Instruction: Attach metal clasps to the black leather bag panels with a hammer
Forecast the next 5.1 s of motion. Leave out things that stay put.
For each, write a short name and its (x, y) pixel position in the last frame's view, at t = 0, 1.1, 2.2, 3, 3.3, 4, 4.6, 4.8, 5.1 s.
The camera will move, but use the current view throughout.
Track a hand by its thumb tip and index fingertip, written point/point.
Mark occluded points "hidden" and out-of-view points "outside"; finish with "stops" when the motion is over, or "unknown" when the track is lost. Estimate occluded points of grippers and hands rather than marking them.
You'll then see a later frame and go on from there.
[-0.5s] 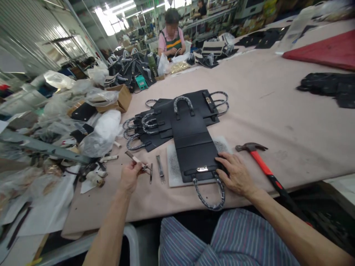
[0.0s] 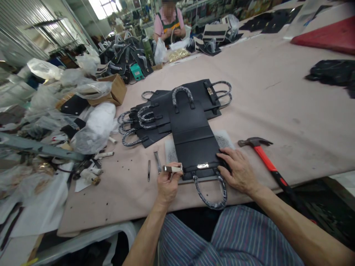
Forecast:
claw hammer with red and black handle: (273, 169) (273, 169) (273, 169) (273, 169) (273, 169) (281, 177) (251, 172) (240, 170) (266, 167)
metal pronged punch with side guide: (173, 169) (174, 171) (179, 171) (183, 167) stops
left hand: (180, 171)/(178, 167) (184, 171)/(183, 168) (184, 172)/(186, 169) (186, 169)/(188, 167) (187, 170)/(190, 167) stops
right hand: (220, 166)/(217, 156) (220, 166)/(217, 155) (221, 166)/(218, 155) (222, 165)/(218, 155) (227, 165)/(224, 154) (267, 168)/(269, 170) unknown

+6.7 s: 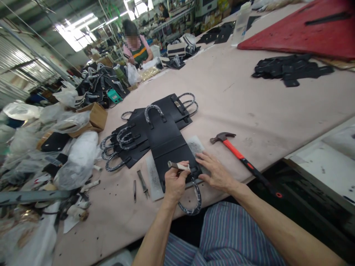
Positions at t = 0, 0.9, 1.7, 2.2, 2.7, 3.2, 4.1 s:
metal pronged punch with side guide: (179, 166) (178, 169) (183, 172) (184, 172) (183, 173) (186, 172) (188, 170)

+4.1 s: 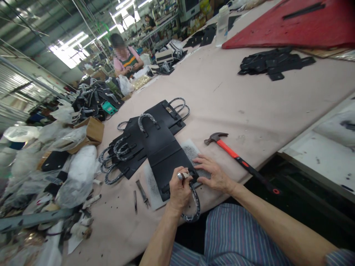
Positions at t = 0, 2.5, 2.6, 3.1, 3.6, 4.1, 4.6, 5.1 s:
claw hammer with red and black handle: (235, 156) hidden (235, 176) (231, 154) stops
metal pronged punch with side guide: (184, 176) (186, 173) (187, 174) (185, 173) (150, 167) (112, 211) stops
left hand: (188, 176)/(189, 174) (188, 177)/(190, 178) (188, 177)/(190, 178) (188, 177)/(190, 176) (158, 166)/(160, 167) (116, 208)/(116, 216) (165, 193)/(165, 191) (170, 192)/(172, 190)

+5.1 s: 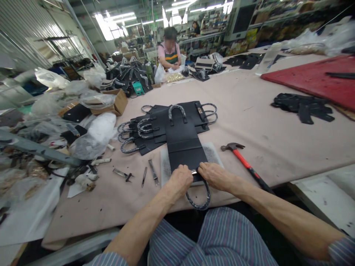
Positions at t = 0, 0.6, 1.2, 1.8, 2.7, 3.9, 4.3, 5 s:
flat metal pronged punch: (154, 172) (154, 172) (154, 172) (154, 172) (154, 172) (153, 170) (151, 165) (174, 170)
left hand: (186, 176)/(187, 176) (178, 181)/(181, 185) (179, 186)/(186, 182) (168, 184)/(175, 177) (167, 154)/(167, 151) (157, 171)/(151, 176) (158, 166)/(155, 170) (180, 173)/(179, 171)
right hand: (205, 173)/(202, 176) (211, 174)/(206, 177) (212, 178)/(202, 169) (211, 181)/(205, 170) (214, 183)/(205, 168) stops

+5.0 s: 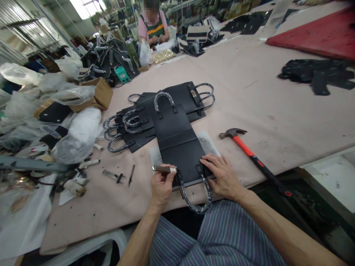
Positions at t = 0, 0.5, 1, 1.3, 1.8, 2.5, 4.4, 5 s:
claw hammer with red and black handle: (252, 155) (252, 155) (252, 155) (252, 155) (252, 155) (252, 155) (244, 177) (254, 168)
flat metal pronged punch: (165, 169) (170, 174) (174, 178) (177, 178) (177, 183) (183, 173) (181, 172) (181, 170)
left hand: (173, 171)/(171, 168) (179, 175)/(177, 171) (182, 177)/(182, 175) (183, 177)/(183, 175) (182, 179)/(182, 177) (183, 174)/(185, 170) (185, 174)/(187, 173) (185, 173)/(187, 173)
right hand: (212, 178)/(200, 162) (213, 178)/(200, 161) (213, 178)/(200, 161) (212, 178)/(200, 161) (213, 178)/(201, 162) (213, 178)/(201, 161) (243, 180)/(253, 184) (244, 175)/(253, 181)

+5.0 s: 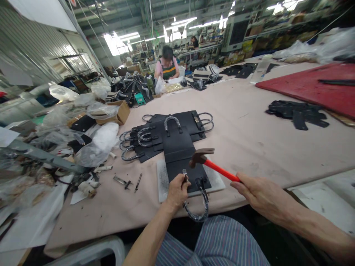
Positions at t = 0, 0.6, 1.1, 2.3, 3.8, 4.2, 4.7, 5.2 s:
claw hammer with red and black handle: (240, 180) (238, 180) (238, 180) (238, 180) (239, 182) (253, 167) (293, 148) (251, 177)
flat metal pronged punch: (185, 177) (184, 178) (182, 186) (182, 184) (191, 177) stops
right hand: (231, 184)/(239, 190) (211, 186)/(200, 177) (210, 187)/(199, 177) (209, 186)/(199, 177) (238, 185)/(240, 185) (246, 167)/(243, 172) (258, 163)/(256, 171) (234, 181)/(242, 189)

